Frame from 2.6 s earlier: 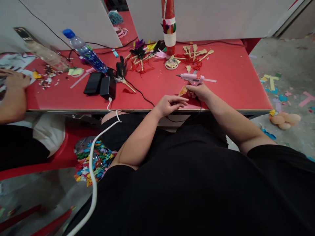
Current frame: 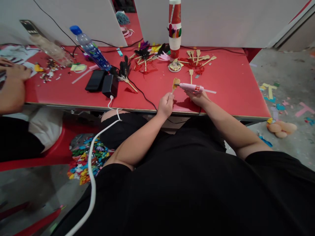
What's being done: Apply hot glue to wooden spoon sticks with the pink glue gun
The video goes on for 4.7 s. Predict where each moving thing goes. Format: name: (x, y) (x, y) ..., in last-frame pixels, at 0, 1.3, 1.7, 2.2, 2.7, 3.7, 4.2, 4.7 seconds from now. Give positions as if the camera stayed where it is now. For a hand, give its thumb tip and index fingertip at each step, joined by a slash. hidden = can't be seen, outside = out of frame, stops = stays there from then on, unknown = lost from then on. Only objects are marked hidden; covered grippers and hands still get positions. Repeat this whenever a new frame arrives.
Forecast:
right hand: (181, 91)/(180, 88) (182, 90)/(184, 91) (182, 91)/(183, 91) (182, 92)/(183, 91) (184, 91)/(189, 96) (182, 93)/(183, 91) (184, 92)/(188, 94) (184, 94)/(183, 92)

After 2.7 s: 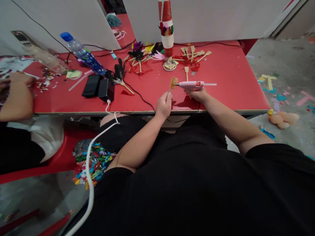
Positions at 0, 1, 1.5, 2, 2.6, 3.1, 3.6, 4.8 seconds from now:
right hand: (180, 90)/(187, 94) (179, 91)/(180, 90) (181, 90)/(185, 92) (181, 92)/(180, 90) (180, 92)/(180, 90) (179, 92)/(180, 90) (181, 88)/(184, 90) (179, 90)/(185, 93)

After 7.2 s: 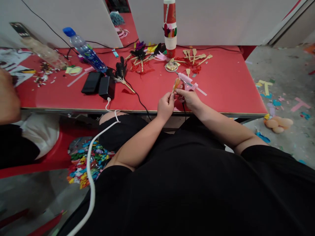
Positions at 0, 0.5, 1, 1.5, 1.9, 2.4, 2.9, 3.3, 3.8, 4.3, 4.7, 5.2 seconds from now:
pink hot glue gun: (188, 81) (187, 82) (189, 81) (191, 82) (192, 83) (193, 76) (193, 76) (193, 76) stops
wooden spoon stick: (175, 86) (175, 86) (177, 86) (171, 84) (169, 83) (173, 85) (175, 86) (176, 86) (177, 86) (178, 86) (179, 87) (180, 89)
left hand: (174, 93)/(176, 99) (174, 93)/(175, 98) (174, 94)/(175, 100) (170, 89)/(171, 98) (167, 85)/(170, 97) (172, 89)/(173, 100) (175, 92)/(174, 101) (173, 89)/(174, 100) (175, 90)/(174, 101) (176, 92)/(174, 102) (176, 93)/(174, 102) (176, 95)/(175, 103)
right hand: (173, 89)/(180, 89) (173, 88)/(181, 89) (174, 90)/(182, 89) (175, 91)/(184, 89) (179, 93)/(185, 92) (176, 83)/(186, 83) (176, 82)/(186, 84) (175, 82)/(186, 83) (178, 83)/(186, 85) (179, 84)/(186, 84) (179, 85)/(189, 86) (179, 88)/(188, 87)

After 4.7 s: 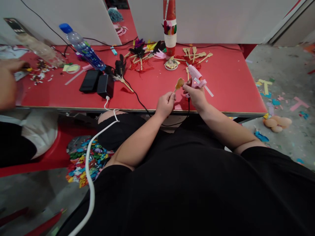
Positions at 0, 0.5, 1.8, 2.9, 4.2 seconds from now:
pink hot glue gun: (196, 75) (195, 76) (196, 76) (195, 90) (193, 86)
wooden spoon stick: (178, 86) (179, 87) (179, 86) (172, 84) (173, 87)
left hand: (176, 92)/(174, 101) (176, 94)/(175, 102) (178, 93)/(176, 102) (171, 84)/(168, 103) (176, 92)/(170, 103)
right hand: (179, 84)/(188, 84) (178, 86)/(188, 85) (180, 84)/(189, 85) (183, 99)/(184, 97) (183, 91)/(186, 96)

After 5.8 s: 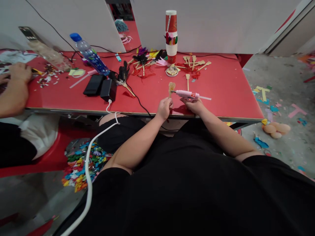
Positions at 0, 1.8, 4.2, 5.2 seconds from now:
pink hot glue gun: hidden (191, 89) (189, 95) (189, 95)

